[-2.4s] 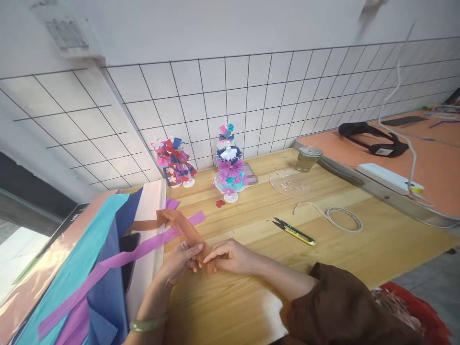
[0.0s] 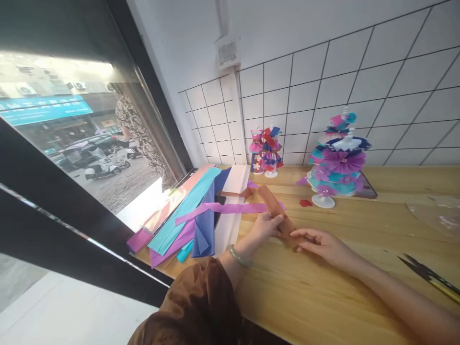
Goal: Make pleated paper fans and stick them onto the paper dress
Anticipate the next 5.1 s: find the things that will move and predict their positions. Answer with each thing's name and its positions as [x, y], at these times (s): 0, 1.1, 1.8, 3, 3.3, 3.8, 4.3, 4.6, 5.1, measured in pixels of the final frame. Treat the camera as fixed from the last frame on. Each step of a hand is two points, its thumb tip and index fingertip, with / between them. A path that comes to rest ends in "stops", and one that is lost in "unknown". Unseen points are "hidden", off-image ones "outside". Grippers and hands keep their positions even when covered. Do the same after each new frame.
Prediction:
brown crepe paper strip: [269, 199] [285, 208] [286, 216] [289, 217] [289, 216] stops
left hand: [287, 216]/[287, 219] [299, 231]/[298, 230] [304, 238]/[299, 233] [305, 240]/[304, 237] [303, 235]/[300, 234] [298, 226]/[296, 232] [299, 228]/[300, 231] [301, 232]/[300, 231] [301, 233]/[301, 232]
right hand: [298, 244]/[289, 236] [301, 238]/[294, 237] [302, 235]/[300, 237] [302, 235]/[301, 237] [303, 234]/[302, 235] [302, 236]/[301, 238] [303, 237]/[298, 236] [304, 236]/[300, 236] [305, 235]/[303, 236]

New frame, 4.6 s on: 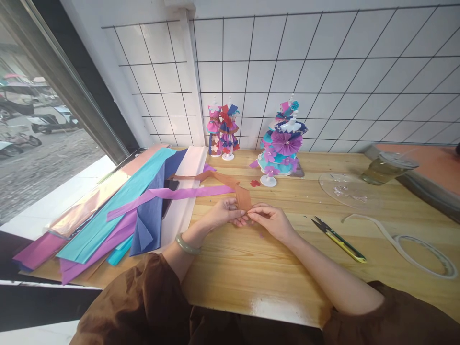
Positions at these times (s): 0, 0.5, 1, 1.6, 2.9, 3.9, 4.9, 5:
left hand: [248, 212]/[248, 211] [249, 213]/[248, 212] [249, 212]/[248, 214] [248, 212]/[247, 213] [249, 216]/[247, 213] [246, 208]/[246, 214] [243, 200]/[239, 203] [247, 207]/[246, 204]
right hand: [251, 215]/[247, 216] [252, 215]/[250, 215] [251, 215]/[250, 215] [250, 214]/[251, 216] [251, 214]/[251, 213] [251, 214]/[253, 214] [254, 209]/[255, 209] [255, 208]/[255, 209]

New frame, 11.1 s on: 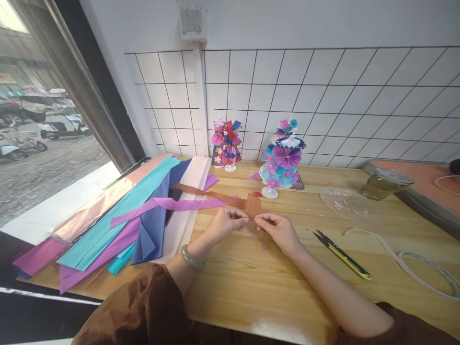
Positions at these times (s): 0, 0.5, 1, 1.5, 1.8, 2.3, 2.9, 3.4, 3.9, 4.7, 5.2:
left hand: [250, 220]/[250, 221] [250, 219]/[246, 214] [249, 215]/[244, 209] [252, 222]/[243, 201] [252, 221]/[243, 201] [253, 222]/[242, 200] [252, 222]/[243, 200] [252, 221]/[244, 198] [251, 220]/[253, 217] [250, 221]/[252, 218] [252, 221]/[250, 221]

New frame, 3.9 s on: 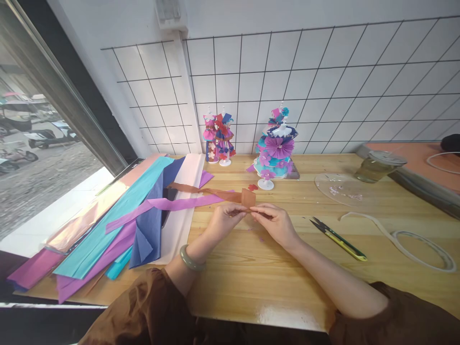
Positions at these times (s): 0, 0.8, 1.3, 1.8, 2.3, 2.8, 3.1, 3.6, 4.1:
left hand: [247, 214]/[249, 211] [246, 215]/[248, 212] [248, 215]/[247, 215] [249, 215]/[246, 215] [248, 215]/[246, 216] [249, 215]/[246, 215] [248, 214]/[246, 215] [250, 214]/[243, 211] [250, 215]/[239, 204]

